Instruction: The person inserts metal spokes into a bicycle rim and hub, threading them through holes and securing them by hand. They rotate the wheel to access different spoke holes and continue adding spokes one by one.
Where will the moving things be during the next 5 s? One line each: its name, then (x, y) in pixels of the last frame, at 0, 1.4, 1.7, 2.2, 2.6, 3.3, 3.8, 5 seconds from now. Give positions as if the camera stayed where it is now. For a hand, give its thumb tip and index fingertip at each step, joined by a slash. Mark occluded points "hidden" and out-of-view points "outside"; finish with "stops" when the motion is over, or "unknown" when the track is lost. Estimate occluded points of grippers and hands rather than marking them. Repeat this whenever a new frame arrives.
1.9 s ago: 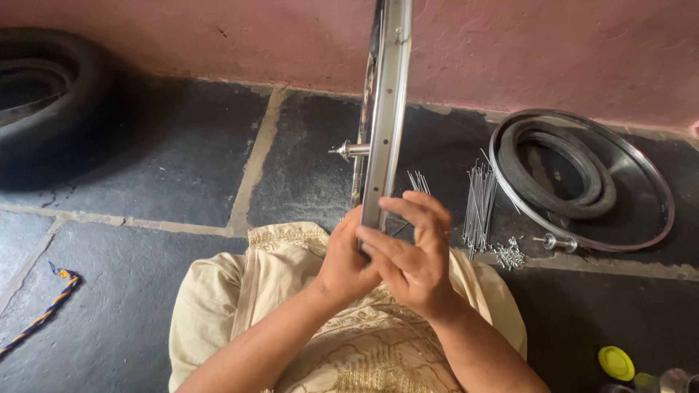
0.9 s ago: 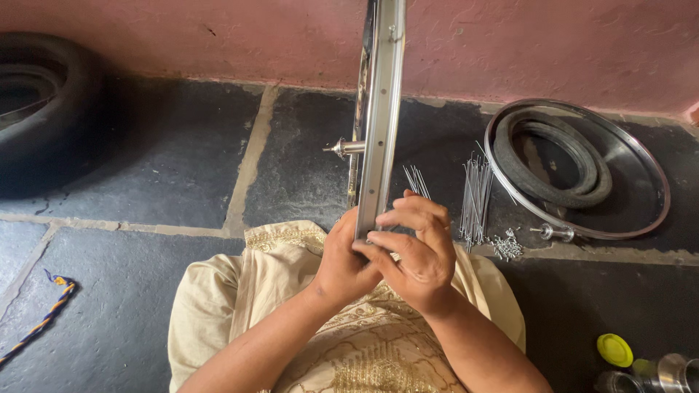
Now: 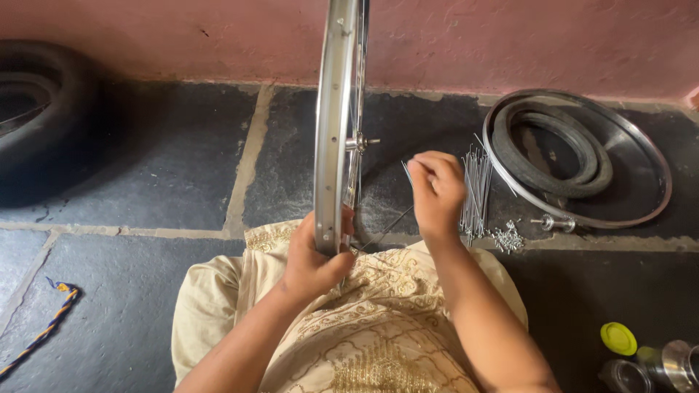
silver bicycle wheel rim with hub and spokes: (333, 136) (345, 96) (362, 121) (359, 121) (354, 117) (354, 121) (328, 140) (325, 119)
left hand: (346, 253)/(348, 220) (362, 204)/(345, 181) (368, 198)/(355, 170) (367, 208)/(345, 196) (364, 211)/(347, 200) (359, 233)/(352, 194) (340, 247)/(345, 202) (344, 223)/(344, 188)
right hand: (413, 169)/(416, 165) (369, 195)/(361, 197) (383, 206)/(376, 212) (371, 179)/(366, 187) (366, 171)/(358, 175) (359, 181)/(347, 181) (419, 200)/(422, 193) (477, 204)/(481, 204)

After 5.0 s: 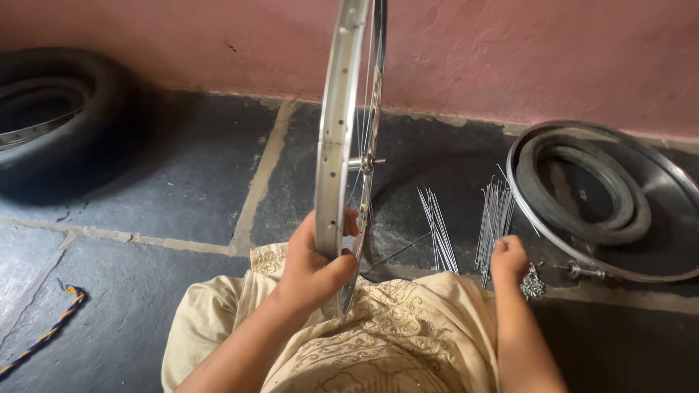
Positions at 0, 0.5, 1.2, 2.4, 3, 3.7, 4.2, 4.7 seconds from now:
silver bicycle wheel rim with hub and spokes: (339, 147) (362, 155) (379, 149) (376, 154) (375, 150) (379, 152) (374, 156) (352, 155)
small metal spoke nipple: hidden (365, 250) (360, 258) (350, 255) (349, 263) (351, 263) (345, 271) (327, 272)
left hand: (349, 256)/(352, 220) (364, 265)/(367, 229) (379, 264)/(382, 228) (381, 271)/(379, 239) (380, 271)/(381, 241) (382, 271)/(375, 251) (377, 275)/(372, 251) (357, 279)/(353, 256)
right hand: (496, 237)/(501, 237) (369, 253)/(372, 244) (357, 260)/(359, 247) (351, 272)/(347, 254) (340, 269)/(353, 268) (346, 272)/(351, 267) (342, 276)/(352, 270) (323, 276)/(337, 263)

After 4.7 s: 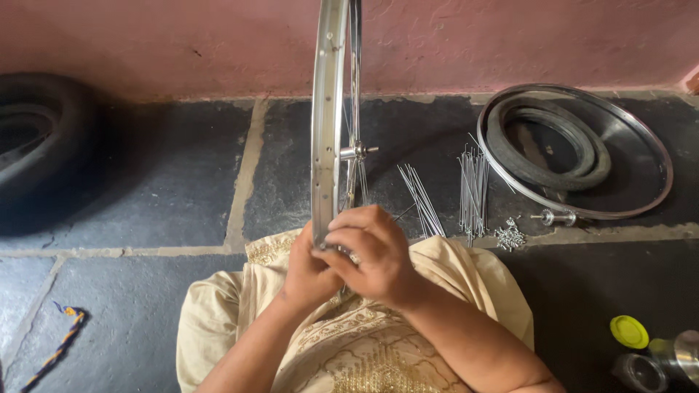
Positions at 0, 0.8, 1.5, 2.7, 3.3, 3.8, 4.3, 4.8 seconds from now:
silver bicycle wheel rim with hub and spokes: (330, 136) (345, 133) (349, 104) (358, 132) (353, 134) (338, 152) (318, 149) (326, 154)
left hand: (352, 254)/(345, 232) (349, 254)/(354, 222) (361, 209)/(348, 191) (380, 216)/(355, 211) (376, 219)/(349, 203) (357, 255)/(357, 208) (339, 255)/(342, 215) (348, 254)/(349, 208)
right hand: (319, 251)/(330, 235) (359, 175)/(367, 183) (376, 188)/(373, 197) (373, 178)/(357, 183) (366, 186)/(353, 188) (398, 198)/(398, 196) (485, 243)/(489, 230) (497, 237)/(499, 238)

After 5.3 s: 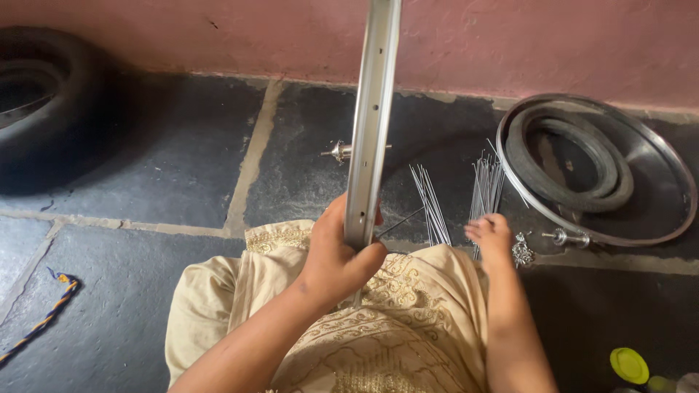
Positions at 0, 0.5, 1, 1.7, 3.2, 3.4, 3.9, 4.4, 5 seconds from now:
small metal spoke nipple: hidden (388, 224) (372, 228) (368, 234) (366, 237) (363, 236) (361, 238) (356, 234) (352, 239)
left hand: (371, 246)/(373, 214) (377, 244)/(375, 211) (383, 243)/(383, 214) (389, 240)/(384, 218) (384, 239)/(383, 215) (384, 239)/(380, 219) (379, 244)/(376, 219) (385, 239)/(381, 220) (376, 243)/(374, 221)
right hand: (479, 215)/(477, 211) (388, 229)/(398, 211) (378, 231)/(393, 217) (371, 240)/(389, 226) (361, 253)/(382, 219) (354, 237)/(369, 228) (350, 259)/(369, 222) (352, 241)/(358, 232) (343, 244)/(359, 237)

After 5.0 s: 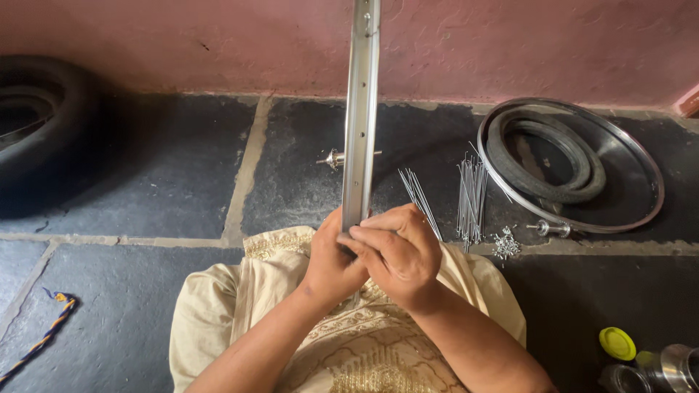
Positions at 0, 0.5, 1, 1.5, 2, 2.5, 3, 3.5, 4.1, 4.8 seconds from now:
silver bicycle wheel rim with hub and spokes: (359, 136) (334, 140) (343, 139) (349, 108) (365, 126) (360, 131) (364, 131) (361, 138) (346, 153) (345, 144)
small metal spoke nipple: (349, 234) (330, 238) hidden hidden hidden hidden hidden hidden hidden hidden
left hand: (372, 240)/(368, 219) (350, 252)/(350, 222) (355, 245)/(358, 211) (352, 214)/(343, 197) (378, 189)/(359, 171) (381, 210)/(362, 204) (384, 219)/(362, 213) (371, 241)/(365, 202) (359, 255)/(362, 217) (356, 254)/(360, 216)
right hand: (341, 239)/(356, 230) (357, 179)/(369, 186) (359, 171)/(366, 180) (352, 205)/(346, 209) (390, 213)/(385, 219) (370, 179)/(355, 183) (372, 182)/(359, 183) (370, 188)/(354, 187) (464, 229)/(469, 222) (496, 242)/(495, 241)

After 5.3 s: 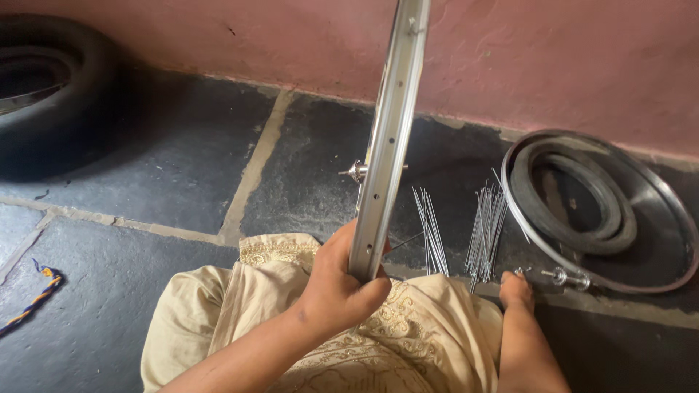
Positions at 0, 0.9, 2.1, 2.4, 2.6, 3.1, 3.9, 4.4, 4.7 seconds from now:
silver bicycle wheel rim with hub and spokes: (386, 153) (385, 154) (407, 165) (403, 163) (403, 161) (400, 161) stops
small metal spoke nipple: hidden (432, 238) (392, 256) (386, 258) (387, 259) (384, 256) (376, 256) (380, 259) hidden
left hand: (377, 276)/(383, 245) (382, 265)/(384, 235) (408, 267)/(401, 235) (413, 264)/(400, 240) (402, 261)/(400, 236) (402, 264)/(399, 234) (402, 267)/(396, 242) (399, 269)/(399, 237) (399, 275)/(358, 206)
right hand: (503, 274)/(510, 272) (438, 243)/(437, 233) (399, 255)/(408, 261) (385, 257)/(402, 256) (379, 270)/(397, 244) (379, 266)/(390, 245) (372, 262)/(377, 254) (366, 269)/(393, 246) (379, 266)/(394, 205)

